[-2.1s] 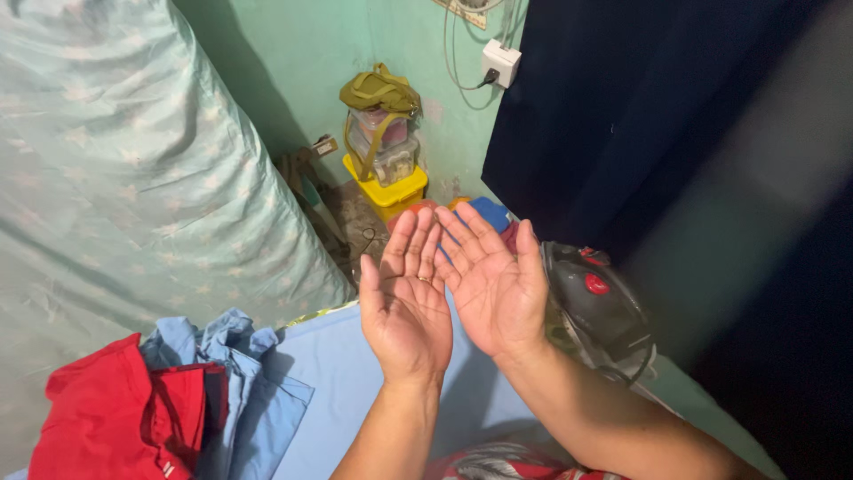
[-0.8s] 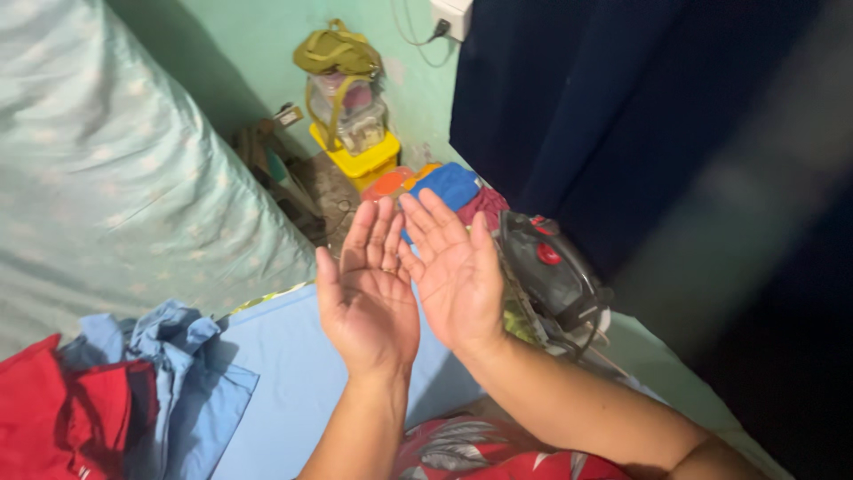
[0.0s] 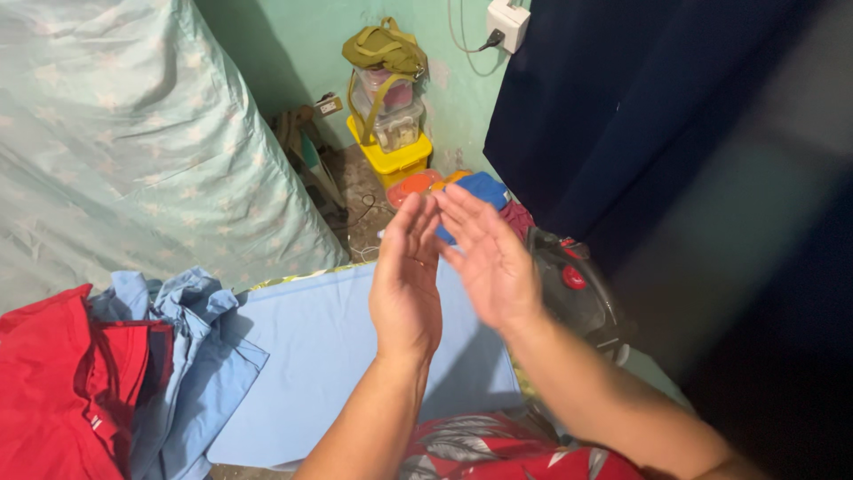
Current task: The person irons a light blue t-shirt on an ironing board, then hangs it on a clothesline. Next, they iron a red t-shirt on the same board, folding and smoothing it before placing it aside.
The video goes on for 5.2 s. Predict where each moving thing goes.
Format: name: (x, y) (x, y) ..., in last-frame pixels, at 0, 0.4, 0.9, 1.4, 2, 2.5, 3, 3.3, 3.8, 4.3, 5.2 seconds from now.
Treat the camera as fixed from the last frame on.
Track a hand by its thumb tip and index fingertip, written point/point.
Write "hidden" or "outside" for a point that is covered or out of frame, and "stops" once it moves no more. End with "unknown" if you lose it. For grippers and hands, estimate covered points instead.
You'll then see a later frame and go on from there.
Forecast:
dark gray iron with red dial: (573, 293) (572, 291) (678, 200) (586, 257) (544, 269) (441, 362) (448, 358) (427, 302) (458, 290) (477, 303) (469, 319)
pile of red and blue shirts: (87, 387) (87, 387) (87, 387) (87, 387) (87, 387) (87, 387) (87, 387) (87, 387) (87, 387) (87, 387) (154, 377)
left hand: (388, 230)/(417, 194) (405, 282)/(405, 267) (371, 316)/(373, 306) (342, 335)/(345, 325) (332, 348)/(330, 335) (344, 383)/(335, 344) (345, 379)/(333, 341) (348, 377)/(336, 340) (347, 377)/(337, 341) (345, 380)/(336, 343) (125, 370)/(59, 367)
right hand: (496, 209)/(452, 188) (572, 280)/(607, 270) (774, 197)/(719, 218) (591, 232)/(555, 231) (559, 250)/(527, 257) (439, 352)/(469, 342) (451, 345)/(479, 339) (421, 276)/(448, 275) (455, 260)/(479, 246) (480, 269)/(494, 266) (295, 359)/(303, 372)

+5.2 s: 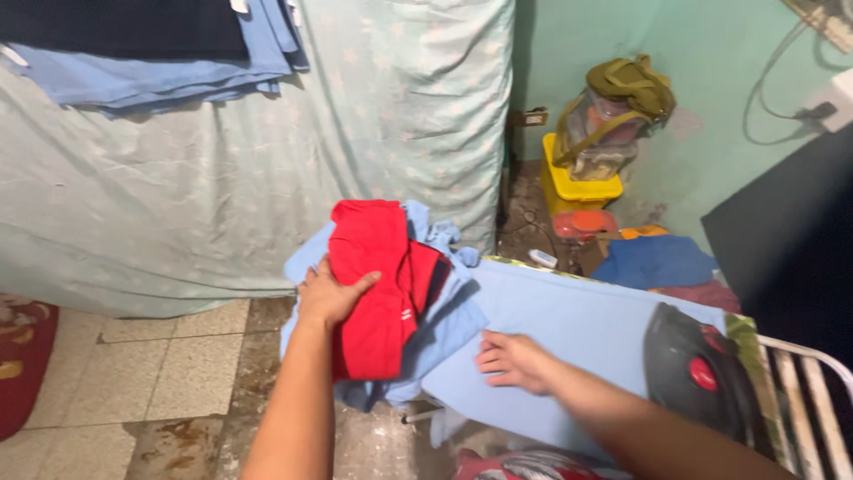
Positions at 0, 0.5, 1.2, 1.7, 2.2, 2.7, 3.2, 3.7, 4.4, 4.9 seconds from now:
dark gray iron with red dial: (696, 376) (696, 376) (696, 376) (684, 379) (687, 328) (660, 354) (590, 362) (577, 385) (683, 335) (551, 360)
pile of red and blue shirts: (376, 293) (361, 291) (349, 287) (329, 280) stops
left hand: (377, 279)/(323, 254) (360, 274)/(311, 250) (352, 263)/(295, 237) (552, 395)/(543, 359) (551, 392)/(539, 350) (554, 400)/(541, 355) (504, 357)/(487, 319) (496, 355)/(480, 320) (494, 353)/(480, 320) (481, 347)/(460, 315)
right hand: (487, 332)/(481, 347) (407, 277)/(398, 283) (514, 337)/(506, 329) (686, 350)/(690, 369) (688, 284)/(688, 299) (650, 315)/(663, 339) (587, 332)/(599, 349) (577, 366)/(585, 374) (675, 310)/(678, 314) (548, 345)/(559, 354)

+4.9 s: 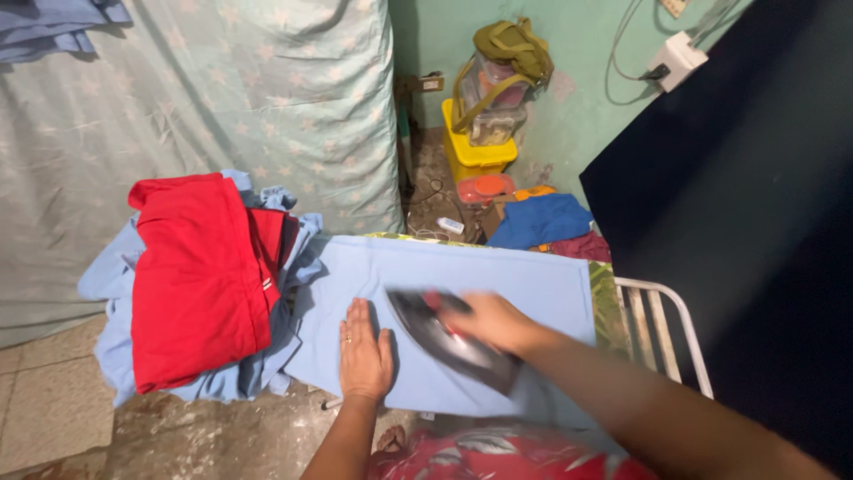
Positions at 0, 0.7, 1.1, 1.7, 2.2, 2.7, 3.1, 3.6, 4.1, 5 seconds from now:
dark gray iron with red dial: (453, 336) (447, 376) (408, 381) (590, 300) (576, 294) (708, 334) (781, 391) (784, 403) (761, 354) (558, 350)
light blue t-shirt: (440, 320) (440, 320) (440, 320) (440, 320) (440, 320) (440, 320) (455, 328) (507, 336) (507, 331) (499, 353)
left hand: (386, 331)/(363, 300) (316, 343)/(315, 319) (312, 326)/(316, 297) (445, 350)/(428, 311) (441, 352)/(424, 314) (515, 294)/(520, 288) (591, 276)/(595, 272) (672, 265)/(689, 252) (618, 458)/(624, 437) (405, 348)/(401, 337)
right hand: (450, 321)/(463, 329) (449, 378)/(444, 358) (404, 379)/(417, 359) (601, 263)/(605, 287) (580, 254)/(583, 275) (750, 320)/(740, 333) (838, 388)/(823, 401) (850, 415)/(834, 402) (816, 355)/(804, 362) (556, 327)/(565, 334)

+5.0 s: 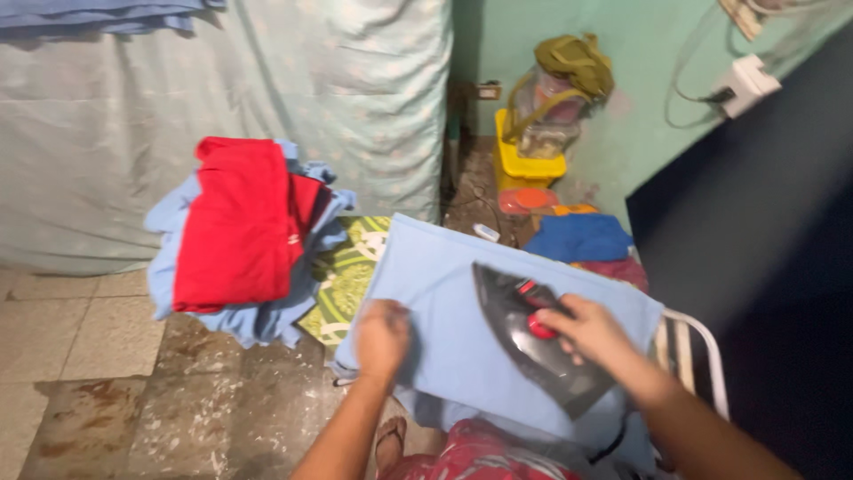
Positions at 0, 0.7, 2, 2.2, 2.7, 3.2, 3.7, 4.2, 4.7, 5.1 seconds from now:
dark gray iron with red dial: (540, 336) (441, 290) (439, 328) (414, 305) (393, 308) (380, 340) (376, 350) (514, 361) (443, 292) (418, 267)
light blue t-shirt: (486, 333) (492, 300) (475, 302) (475, 312) (477, 314) (474, 310) (452, 306) (484, 308) (484, 313) (476, 308)
left hand: (401, 317)/(399, 307) (371, 315)/(368, 322) (362, 310)/(363, 316) (361, 309)/(364, 315) (362, 317)/(356, 311) (332, 345)/(330, 335) (288, 301)/(302, 302) (371, 283)/(364, 280) (369, 283)/(366, 289) (363, 279)/(363, 286)
right hand: (542, 316)/(552, 326) (431, 259)/(441, 269) (435, 304)/(447, 312) (408, 279)/(425, 294) (386, 285)/(405, 296) (375, 323)/(397, 326) (369, 337)/(390, 329) (516, 344)/(518, 339) (437, 255)/(452, 270) (408, 226)/(420, 240)

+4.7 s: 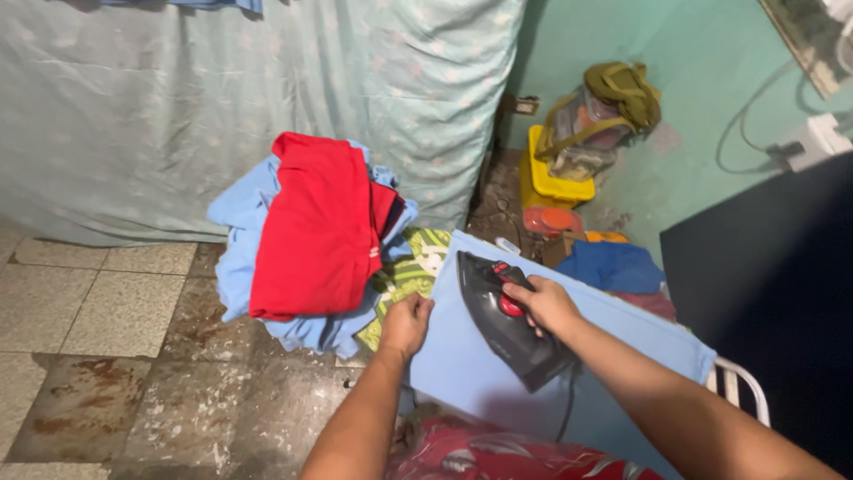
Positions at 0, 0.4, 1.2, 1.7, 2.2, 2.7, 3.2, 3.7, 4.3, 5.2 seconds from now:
dark gray iron with red dial: (510, 320) (484, 290) (488, 311) (477, 354) (471, 396) (557, 401) (609, 336) (587, 353) (750, 397) (752, 404)
light blue t-shirt: (560, 349) (550, 344) (554, 352) (553, 343) (567, 347) (567, 347) (567, 347) (564, 368) (615, 396) (553, 394)
left hand: (431, 301)/(425, 307) (425, 297)/(422, 303) (426, 300)/(422, 306) (411, 357)/(402, 336) (374, 325)/(373, 312) (467, 318)/(448, 282) (464, 339)/(445, 298) (453, 334)/(423, 320) (432, 271)/(448, 282) (416, 326)/(427, 324)
right hand: (509, 282)/(520, 298) (479, 248)/(487, 262) (478, 271)/(488, 287) (469, 325)/(480, 334) (465, 393)/(467, 377) (560, 395)/(561, 378) (611, 299)/(616, 319) (586, 318)/(590, 333) (767, 363)/(769, 389) (681, 435)/(666, 431)

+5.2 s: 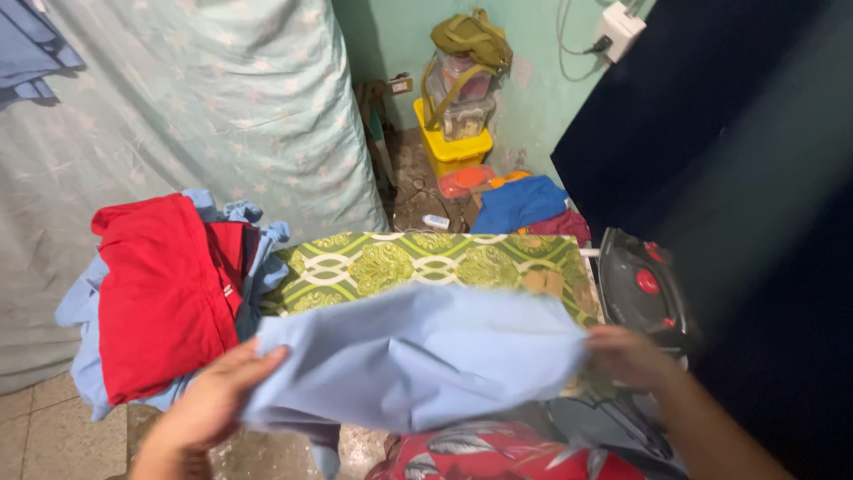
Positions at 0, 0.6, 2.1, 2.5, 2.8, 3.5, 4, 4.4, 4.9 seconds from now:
dark gray iron with red dial: (642, 289) (642, 289) (646, 298) (539, 315) (534, 293) (472, 296) (359, 289) (341, 306) (323, 354)
light blue t-shirt: (420, 357) (443, 288) (437, 318) (424, 317) (425, 318) (413, 330) (401, 334) (398, 335) (401, 318)
left hand: (278, 347)/(302, 339) (321, 248)/(304, 234) (298, 325)/(281, 323) (284, 326)/(278, 333) (284, 326)/(279, 334) (286, 330)/(283, 329) (285, 329)/(291, 329) (283, 329)/(289, 330) (280, 378)/(277, 373)
right hand: (589, 342)/(578, 343) (573, 241)/(552, 253) (634, 258)/(642, 273) (532, 287)/(548, 293) (533, 262)/(546, 263) (460, 272)/(472, 272) (333, 263)/(353, 261) (310, 281)/(332, 286) (302, 339)/(323, 336)

